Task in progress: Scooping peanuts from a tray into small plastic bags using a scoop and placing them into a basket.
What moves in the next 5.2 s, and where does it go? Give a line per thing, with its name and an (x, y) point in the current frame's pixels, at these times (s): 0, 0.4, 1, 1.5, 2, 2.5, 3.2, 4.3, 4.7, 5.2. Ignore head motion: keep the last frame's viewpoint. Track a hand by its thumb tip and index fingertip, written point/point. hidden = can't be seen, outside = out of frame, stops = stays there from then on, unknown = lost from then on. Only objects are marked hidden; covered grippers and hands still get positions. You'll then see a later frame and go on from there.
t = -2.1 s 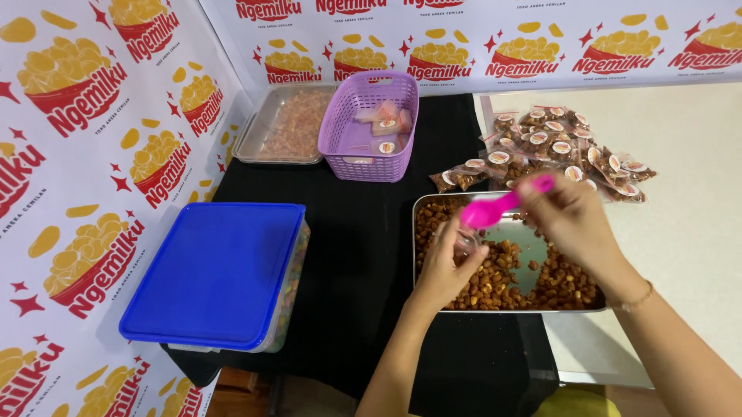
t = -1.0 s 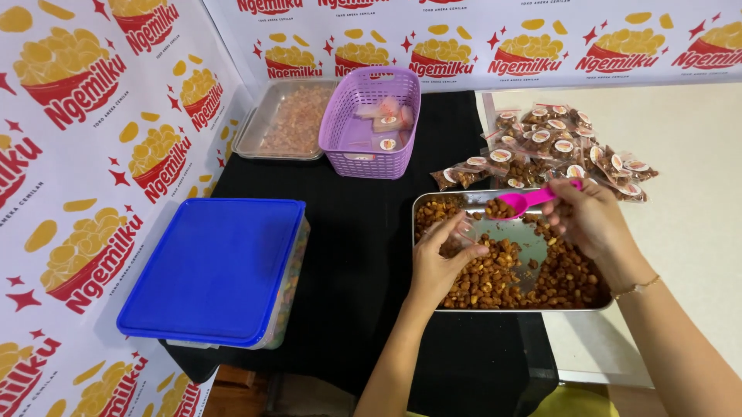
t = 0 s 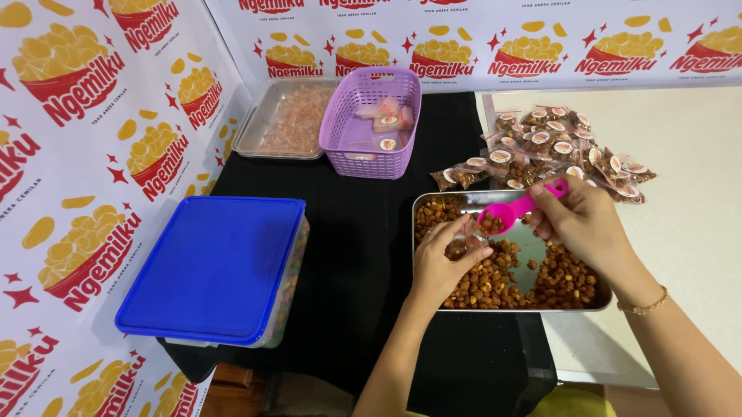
pink plastic scoop: (517, 208) (513, 212) (527, 197) (487, 210) (517, 202) (505, 217) (559, 234) (537, 266) stops
small clear plastic bag with round sticker: (466, 242) (468, 242) (445, 239) (438, 242) (446, 244) (460, 244) (444, 243) (521, 269) (514, 267) (499, 270)
left hand: (487, 252)/(469, 217) (489, 254)/(471, 218) (430, 222)/(448, 206) (467, 235)/(454, 229) (475, 241)/(462, 235) (483, 250)/(465, 233) (457, 234)/(459, 229) (516, 269)/(518, 251) (524, 267)/(523, 259) (489, 243)/(513, 244)
right hand: (534, 189)/(530, 203) (529, 194)/(526, 204) (547, 188)/(539, 192) (506, 204)/(499, 209) (547, 189)/(534, 197) (524, 198)/(518, 215) (586, 224)/(575, 227) (540, 260)/(538, 254) (531, 258)/(530, 261) (522, 270)/(520, 251)

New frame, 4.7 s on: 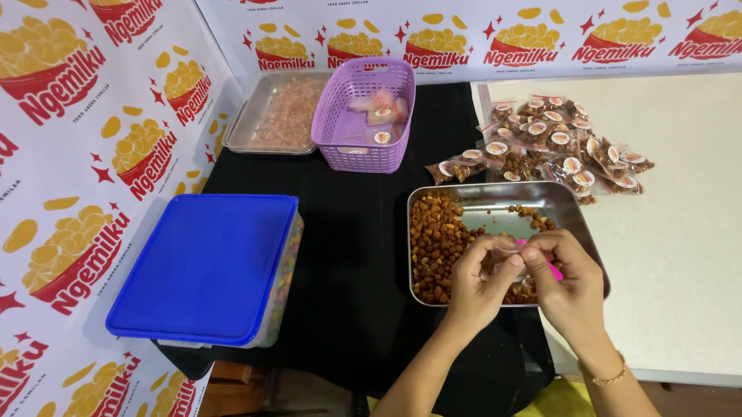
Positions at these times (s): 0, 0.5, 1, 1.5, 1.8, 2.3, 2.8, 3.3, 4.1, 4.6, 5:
small clear plastic bag with round sticker: (509, 259) (494, 262) (503, 260) (506, 279) (510, 284) (511, 288) (511, 290) (511, 278) (512, 289) (504, 269) (502, 262)
left hand: (519, 259)/(519, 251) (484, 235)/(508, 236) (507, 267)/(507, 247) (500, 277)/(500, 268) (508, 280)/(506, 273) (510, 282)/(511, 277) (505, 278)/(504, 277) (505, 289)/(502, 270) (507, 287)/(507, 282) (494, 261)/(494, 256) (491, 252)/(488, 254)
right hand: (526, 250)/(525, 253) (517, 262)/(515, 243) (517, 258)/(518, 249) (514, 283)/(514, 269) (519, 284)/(516, 273) (518, 285)/(518, 277) (509, 293)/(508, 273) (518, 290)/(516, 271) (525, 293)/(526, 288) (518, 263)/(520, 262) (517, 254)/(520, 255)

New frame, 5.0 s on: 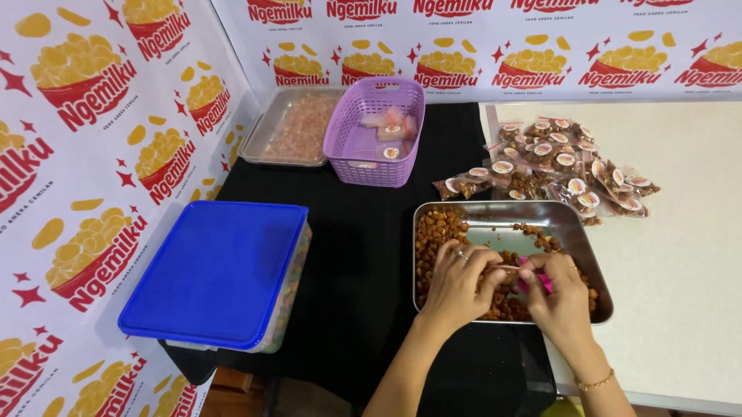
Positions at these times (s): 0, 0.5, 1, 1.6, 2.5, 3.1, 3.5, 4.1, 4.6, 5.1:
small clear plastic bag with round sticker: (508, 278) (505, 281) (517, 280) (517, 301) (521, 282) (580, 156) (564, 155) stops
left hand: (498, 267)/(495, 269) (496, 270)/(496, 274) (504, 275)/(501, 277) (510, 286)/(498, 293) (508, 269)/(509, 268) (497, 265)/(500, 258) (380, 129)/(383, 130) (362, 163)/(359, 162) (357, 156)/(360, 161) (352, 155)/(355, 156)
right hand: (524, 270)/(527, 272) (517, 272)/(510, 273) (529, 276)/(522, 280) (540, 287)/(533, 293) (541, 281)/(532, 278) (581, 165)/(578, 162) (561, 183)/(568, 171) (592, 182)/(594, 180) (592, 185)/(593, 183) (596, 186)/(597, 187)

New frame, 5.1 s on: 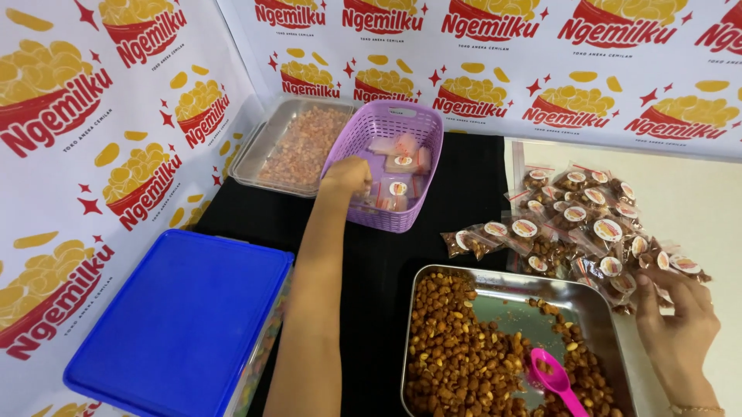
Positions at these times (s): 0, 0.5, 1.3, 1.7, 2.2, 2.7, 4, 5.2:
pink plastic scoop: (561, 386) (561, 386) (561, 386) (561, 386) (561, 386) (563, 394) (561, 339) (571, 354)
small clear plastic bag with round sticker: (371, 192) (440, 193) outside outside outside outside outside outside
left hand: (359, 190)/(361, 193) (436, 200)/(435, 194) (503, 405)/(527, 379) outside outside outside outside outside
right hand: (644, 276)/(645, 276) (613, 290)/(618, 276) (538, 401)/(526, 386) outside outside outside (581, 356)/(584, 346) (591, 364)/(583, 349)

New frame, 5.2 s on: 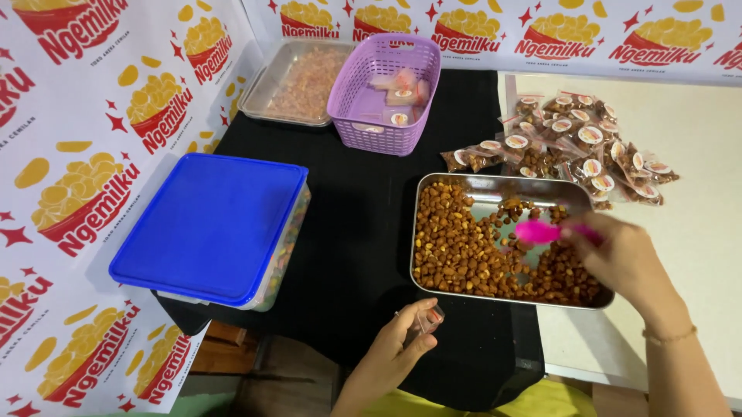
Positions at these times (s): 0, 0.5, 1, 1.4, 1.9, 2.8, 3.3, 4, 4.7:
pink plastic scoop: (554, 233) (552, 197) (518, 202) (570, 208) (562, 199) (565, 230) (543, 249) (544, 237) (559, 220)
small clear plastic bag with round sticker: (424, 323) (423, 327) (426, 330) (423, 329) (435, 332) (449, 278) (468, 254) (487, 254) (479, 241)
left hand: (436, 332)/(436, 301) (437, 336)/(439, 304) (440, 339)/(442, 306) (437, 339)/(439, 307) (449, 343)/(451, 310) (465, 300)/(456, 249) (487, 271)/(472, 232) (511, 269)/(494, 229) (501, 255)/(483, 220)
right hand: (571, 236)/(564, 227) (572, 210)/(559, 201) (537, 218)/(528, 205) (589, 224)/(582, 214) (587, 208)/(577, 197) (573, 235)/(571, 227) (557, 242)/(549, 248) (561, 227)/(552, 230) (578, 216)/(567, 223)

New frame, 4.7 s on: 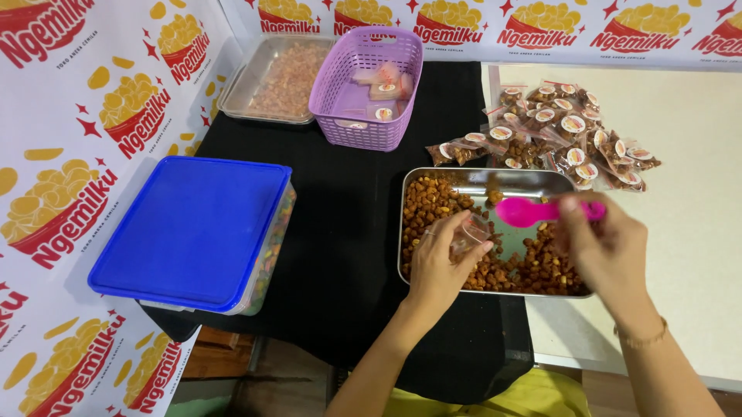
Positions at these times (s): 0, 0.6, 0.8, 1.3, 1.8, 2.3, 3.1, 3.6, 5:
pink plastic scoop: (543, 212) (525, 238) (536, 234) (520, 223) (533, 203) (509, 224) (516, 215) (517, 215) (531, 264)
small clear plastic bag with round sticker: (466, 235) (465, 242) (469, 241) (468, 244) (461, 235) (447, 231) (463, 239) (464, 238) (436, 238)
left hand: (488, 248)/(469, 214) (485, 255)/(467, 221) (486, 255)/(470, 221) (488, 259)/(466, 222) (477, 248)/(462, 215) (469, 239)/(444, 211) (481, 254)/(462, 219) (481, 253)/(462, 217) (428, 219)/(446, 204)
right hand: (562, 207)/(552, 214) (542, 220)/(531, 233) (559, 215)/(550, 228) (542, 206)/(533, 219) (555, 201)/(544, 202) (526, 205)/(518, 216) (535, 196)/(528, 216) (535, 204)/(525, 214) (529, 284)/(525, 263)

